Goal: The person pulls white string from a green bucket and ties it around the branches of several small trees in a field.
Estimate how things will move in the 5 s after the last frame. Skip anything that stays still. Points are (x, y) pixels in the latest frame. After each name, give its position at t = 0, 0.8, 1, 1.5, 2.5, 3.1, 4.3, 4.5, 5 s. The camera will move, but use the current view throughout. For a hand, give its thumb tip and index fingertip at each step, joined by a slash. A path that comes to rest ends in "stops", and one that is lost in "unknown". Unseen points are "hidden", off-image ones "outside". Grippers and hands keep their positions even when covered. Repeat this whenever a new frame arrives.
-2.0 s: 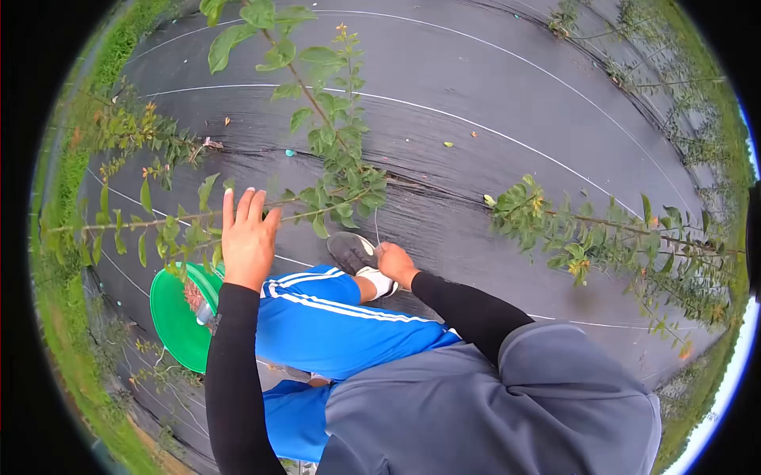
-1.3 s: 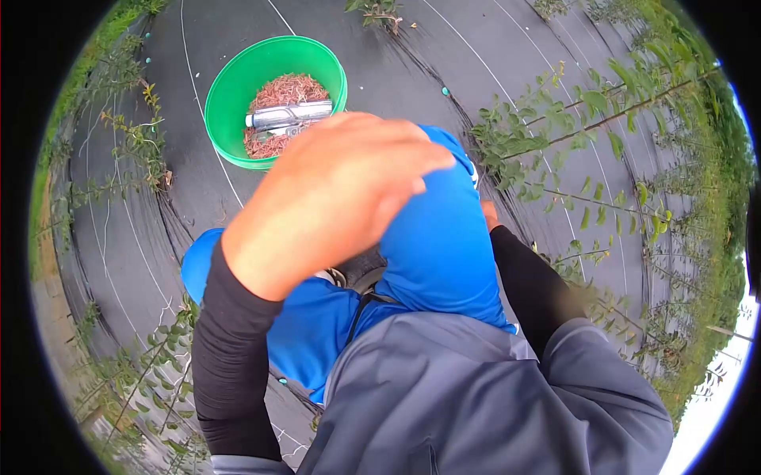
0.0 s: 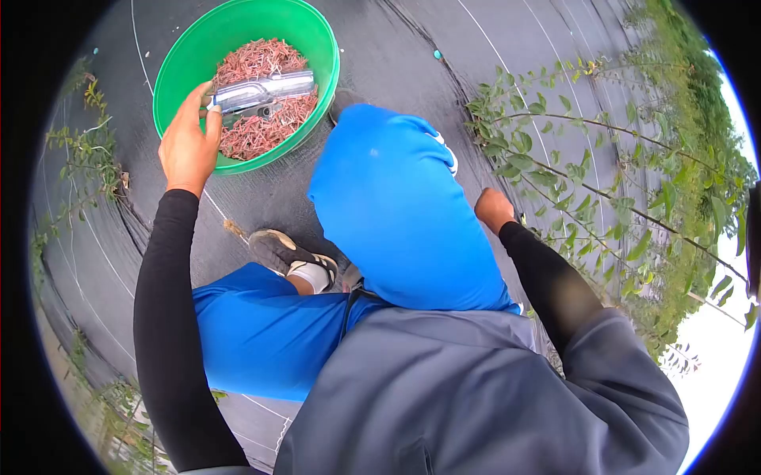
left hand: (214, 107)/(209, 83) (228, 108)/(216, 87) (228, 105)/(216, 84) (219, 110)/(208, 96) (214, 112)/(203, 101) (215, 113)/(205, 98) (215, 116)/(205, 100) (210, 121)/(201, 105) (208, 124)/(199, 109)
right hand: (483, 202)/(485, 201) (510, 198)/(511, 197) (477, 167)/(485, 163) (476, 148)/(477, 148) (480, 148)/(481, 148) (495, 147)/(500, 143) (502, 149)/(508, 154) (503, 150)/(510, 156) (502, 144)/(508, 148)

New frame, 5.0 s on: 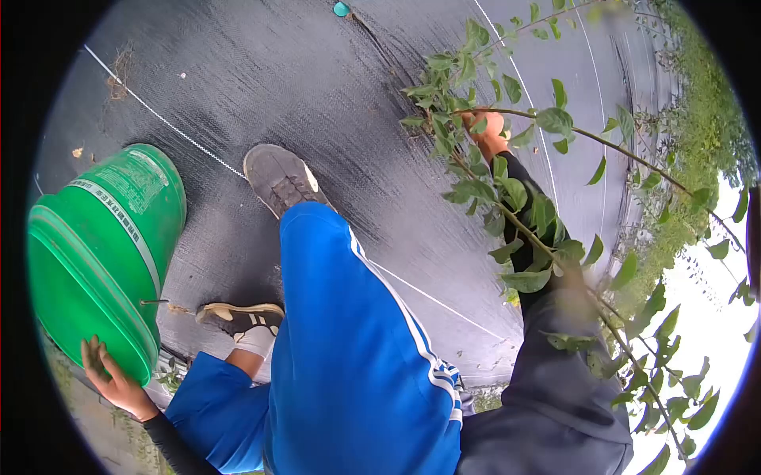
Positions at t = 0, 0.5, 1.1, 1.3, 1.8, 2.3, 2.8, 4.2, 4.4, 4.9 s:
white string: hidden hidden (432, 429) outside outside outside hidden hidden hidden hidden
left hand: (99, 354)/(85, 339) (97, 354)/(81, 344) outside outside unknown
right hand: (473, 123)/(483, 124) (504, 204)/(506, 218) (502, 435)/(491, 422) outside outside outside outside outside unknown

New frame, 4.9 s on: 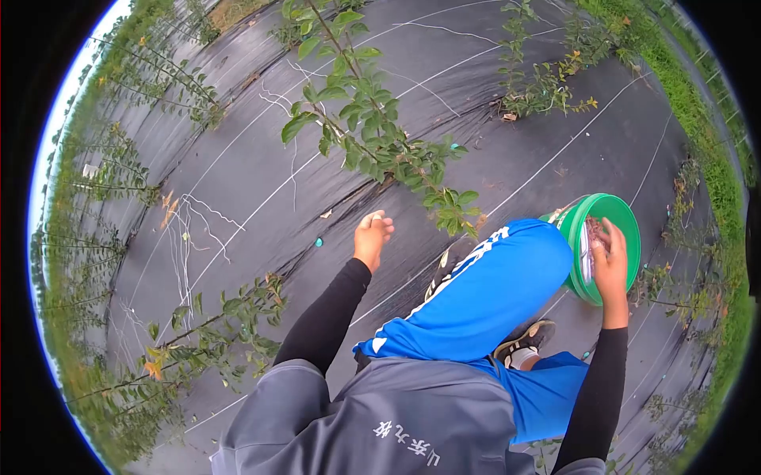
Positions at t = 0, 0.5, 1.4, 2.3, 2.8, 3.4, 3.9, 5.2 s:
left hand: (382, 219)/(383, 212) (433, 179)/(430, 175) (431, 188)/(427, 183) (433, 177)/(432, 173) (425, 176)/(430, 171) (423, 170)/(430, 165) (447, 228)/(446, 215) (420, 142)/(416, 143)
right hand: (597, 244)/(606, 220) (627, 412)/(636, 405) (627, 398)/(632, 391) (624, 404)/(628, 397) (631, 391)/(633, 388) (633, 392)/(635, 388) (634, 379)/(638, 371) (627, 392)/(631, 385)

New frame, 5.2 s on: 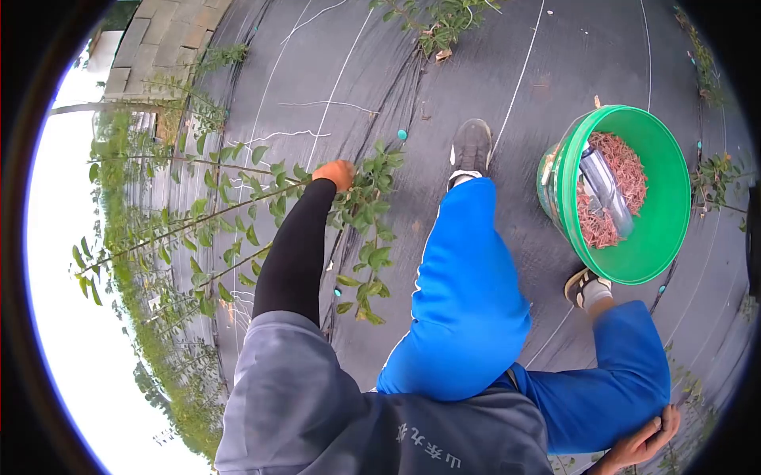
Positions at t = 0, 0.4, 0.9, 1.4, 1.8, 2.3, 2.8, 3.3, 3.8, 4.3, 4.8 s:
left hand: (347, 172)/(347, 173) (341, 179)/(345, 179) (348, 178)/(347, 179) (354, 148)/(350, 152) (360, 187)/(352, 186) (355, 196)/(354, 185) (359, 191)/(358, 184) (320, 125)/(326, 133) (346, 164)/(333, 160) (334, 145)/(322, 144) (333, 174)/(322, 165)

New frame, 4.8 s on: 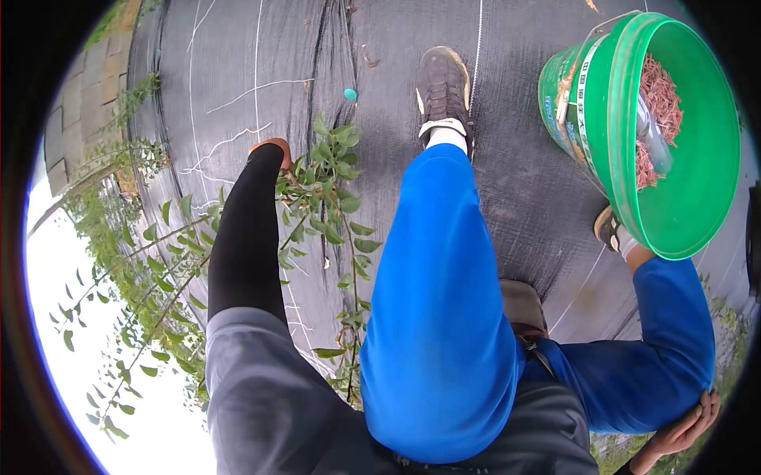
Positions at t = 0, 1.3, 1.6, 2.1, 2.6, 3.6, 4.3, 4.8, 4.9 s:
handful of small pink clips: hidden hidden hidden hidden (273, 171) (213, 108) (345, 338) (320, 276) (327, 253)
left hand: (288, 170)/(273, 163) (275, 177)/(287, 164) (270, 178)/(286, 163) (275, 179)/(279, 171) (277, 175)/(274, 171) (204, 113)/(211, 106) (335, 334)/(334, 330) (306, 271)/(308, 272) (308, 247)/(315, 247)
right hand: (701, 412)/(712, 390) (700, 414)/(712, 391) (701, 414)/(712, 393) (700, 413)/(712, 391) (701, 413)/(713, 392) (699, 412)/(710, 393) (673, 434)/(681, 426) (685, 421)/(691, 414) (692, 412)/(697, 404)

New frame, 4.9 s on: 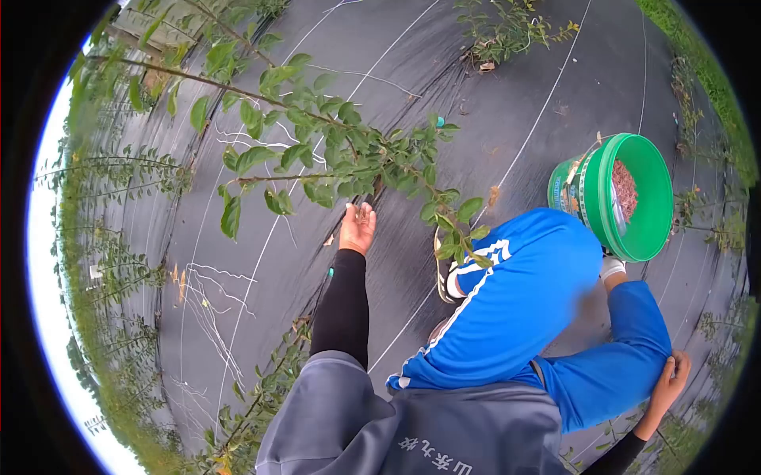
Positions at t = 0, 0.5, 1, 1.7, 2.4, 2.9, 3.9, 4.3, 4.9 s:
left hand: (347, 204)/(354, 206) (356, 185)/(362, 182) (362, 183)/(366, 176) (360, 185)/(366, 179) (342, 168)/(353, 164) (351, 179)/(357, 179) (339, 161)/(351, 162) (340, 158)/(352, 160) (327, 195)/(333, 193)
right hand: (673, 361)/(675, 354) (682, 329)/(678, 326) (681, 331)/(678, 327) (682, 324)/(677, 319) (680, 326)/(676, 322) (682, 324)/(678, 320) (683, 324)/(680, 318) (683, 318)/(679, 313) (680, 314)/(677, 309)

